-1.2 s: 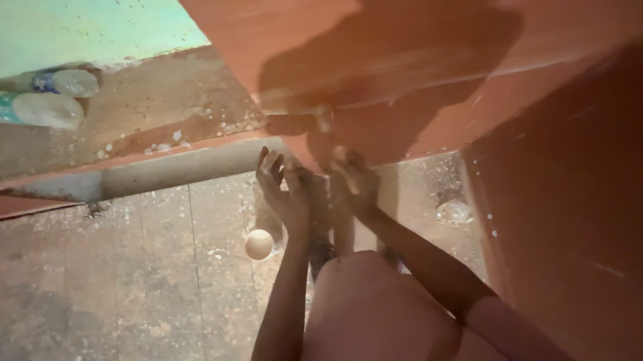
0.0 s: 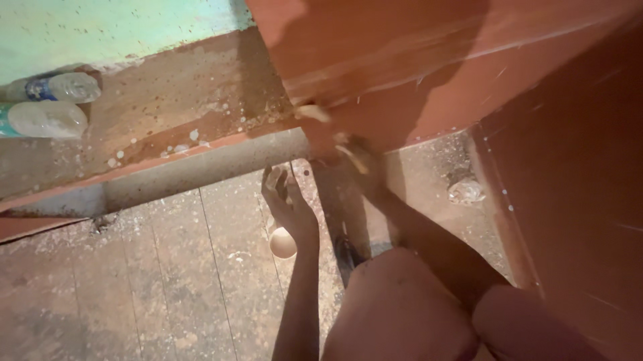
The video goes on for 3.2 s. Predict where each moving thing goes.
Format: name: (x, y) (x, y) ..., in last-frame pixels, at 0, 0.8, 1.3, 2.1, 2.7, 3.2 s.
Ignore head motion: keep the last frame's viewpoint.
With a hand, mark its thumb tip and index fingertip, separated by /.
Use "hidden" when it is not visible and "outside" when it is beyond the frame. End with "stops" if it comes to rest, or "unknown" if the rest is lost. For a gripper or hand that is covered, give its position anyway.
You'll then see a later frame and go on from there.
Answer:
paintbrush with orange handle: (337, 136) (345, 135) (425, 116) (508, 94) (517, 88) (493, 101)
left hand: (291, 180)/(276, 170) (295, 181)/(281, 171) (339, 163)/(323, 151) (404, 133)/(393, 120) (435, 118)/(421, 104) (436, 126)/(421, 111)
right hand: (342, 158)/(337, 146) (349, 156)/(345, 143) (423, 135)/(425, 125) (502, 112)/(505, 105) (518, 111)/(523, 101) (500, 122)/(502, 114)

